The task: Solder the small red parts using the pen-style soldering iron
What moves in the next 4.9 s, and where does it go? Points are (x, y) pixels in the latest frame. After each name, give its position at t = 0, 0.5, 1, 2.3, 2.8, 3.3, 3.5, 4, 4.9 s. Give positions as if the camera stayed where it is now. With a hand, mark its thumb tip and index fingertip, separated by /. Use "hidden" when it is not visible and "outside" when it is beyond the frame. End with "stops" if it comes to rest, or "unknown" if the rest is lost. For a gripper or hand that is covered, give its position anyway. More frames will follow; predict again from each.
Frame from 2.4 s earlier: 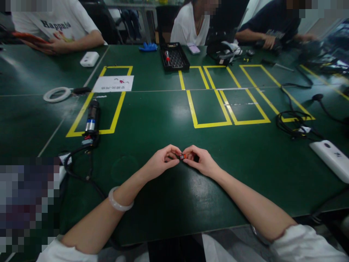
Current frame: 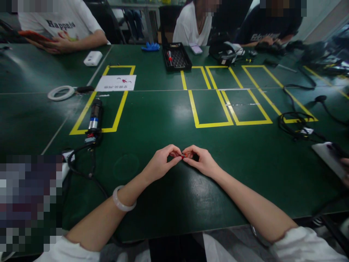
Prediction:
black and blue pen-style corded tool: (95, 119) (95, 119) hidden (183, 133) (179, 131) (123, 121) (105, 119) (99, 118) (100, 118)
left hand: (182, 158)/(182, 157) (116, 133)/(98, 122) unknown
right hand: (185, 160)/(183, 156) (186, 159)/(184, 154) (186, 157)/(186, 152) (195, 150)/(190, 149) (195, 149)/(191, 144) (193, 152)/(188, 146) (193, 152)/(188, 147) (192, 152)/(187, 147) (184, 162)/(183, 158)

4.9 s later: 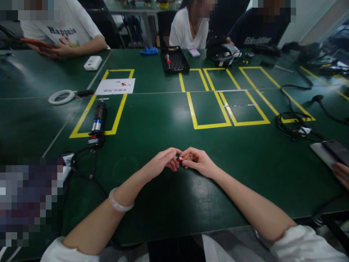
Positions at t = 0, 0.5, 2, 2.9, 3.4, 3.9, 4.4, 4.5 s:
black and blue pen-style corded tool: (98, 122) (98, 122) (110, 124) (181, 134) (179, 132) (130, 126) (98, 122) (98, 122)
small red part: (179, 159) (180, 158) (181, 156) (185, 151) (184, 150) hidden hidden hidden
left hand: (178, 153)/(183, 154) (181, 162)/(180, 158) (123, 142)/(113, 133) (187, 161)/(180, 139) (185, 152)/(181, 134) (136, 142)/(129, 129) (102, 137)/(93, 129) (104, 137)/(95, 133)
right hand: (182, 164)/(181, 159) (181, 160)/(183, 157) (183, 159)/(183, 155) (189, 152)/(186, 151) (194, 152)/(189, 146) (192, 153)/(187, 152) stops

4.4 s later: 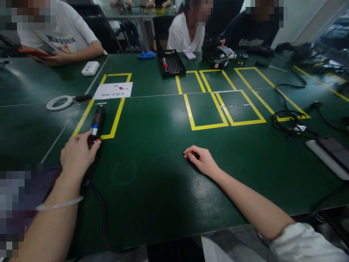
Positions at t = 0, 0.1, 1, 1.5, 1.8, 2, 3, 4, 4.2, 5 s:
black and blue pen-style corded tool: (97, 126) (97, 126) (99, 125) (99, 125) (99, 125) (99, 125) (99, 125) (99, 125) (99, 125) (109, 128)
left hand: (101, 141)/(92, 133) (103, 141)/(93, 137) (176, 155)/(181, 151) (178, 159)/(179, 154) (179, 160)/(178, 155) (179, 160)/(178, 155) (179, 160)/(177, 155) (179, 160)/(179, 158) (178, 160)/(178, 155) (118, 148)/(109, 137)
right hand: (189, 154)/(184, 155) (189, 155)/(184, 155) (187, 155)/(183, 154) (182, 160)/(180, 154) stops

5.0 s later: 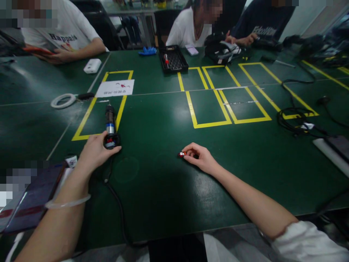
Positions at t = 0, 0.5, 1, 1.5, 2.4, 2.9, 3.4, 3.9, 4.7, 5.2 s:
black and blue pen-style corded tool: (111, 126) (169, 133) (181, 133) (181, 130) (111, 126) (93, 127) stops
small red part: (182, 154) (186, 149) (186, 150) (185, 149) (128, 145) (98, 143) (156, 139) (180, 157) (181, 155) (183, 153)
left hand: (120, 146)/(111, 134) (176, 157)/(169, 136) (186, 159)/(181, 137) (187, 149)/(180, 132) (117, 142)/(106, 131) (104, 143)/(92, 141) (155, 141)/(158, 137) (178, 151)/(182, 151) (182, 159)/(181, 155) (159, 146)/(159, 134)
right hand: (185, 158)/(183, 153) (188, 152)/(187, 148) (189, 152)/(188, 150) (193, 149)/(189, 146) (191, 150)/(186, 151) (191, 152)/(186, 152) (190, 152)/(186, 152) (183, 159)/(181, 155) (184, 159)/(183, 155) (186, 156)/(185, 152)

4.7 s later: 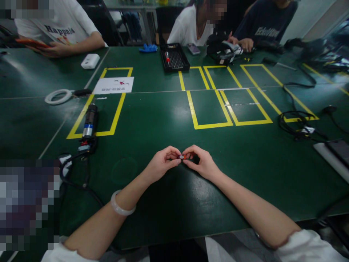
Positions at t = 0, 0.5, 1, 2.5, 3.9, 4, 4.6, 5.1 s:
black and blue pen-style corded tool: (89, 126) (89, 126) hidden (176, 136) (161, 135) (149, 132) (95, 125) (94, 125)
small red part: (181, 157) (183, 155) (182, 156) (182, 154) (162, 154) (149, 152) (97, 142) (132, 137)
left hand: (182, 161)/(181, 157) (159, 147)/(158, 135) unknown
right hand: (185, 161)/(183, 157) (186, 158)/(185, 154) (186, 159)/(184, 154) (185, 156)/(181, 151) (192, 156)/(181, 151) stops

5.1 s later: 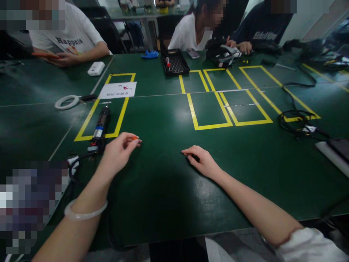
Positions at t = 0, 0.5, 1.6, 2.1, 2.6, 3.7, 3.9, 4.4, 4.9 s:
black and blue pen-style corded tool: (100, 129) (100, 129) (100, 129) (100, 129) hidden (178, 134) (178, 134) (174, 133) (140, 131)
small red part: (135, 138) (181, 160) (181, 158) (182, 157) (182, 156) (184, 151) (184, 151) (179, 151) (146, 145)
left hand: (137, 142)/(136, 139) (179, 157)/(182, 150) (173, 153)/(173, 150) (108, 146)/(90, 134) unknown
right hand: (189, 157)/(182, 154) (182, 164)/(181, 159) (185, 161)/(184, 157) (185, 160)/(184, 156) (185, 160)/(183, 155) (189, 154)/(184, 150) (191, 155)/(183, 149) stops

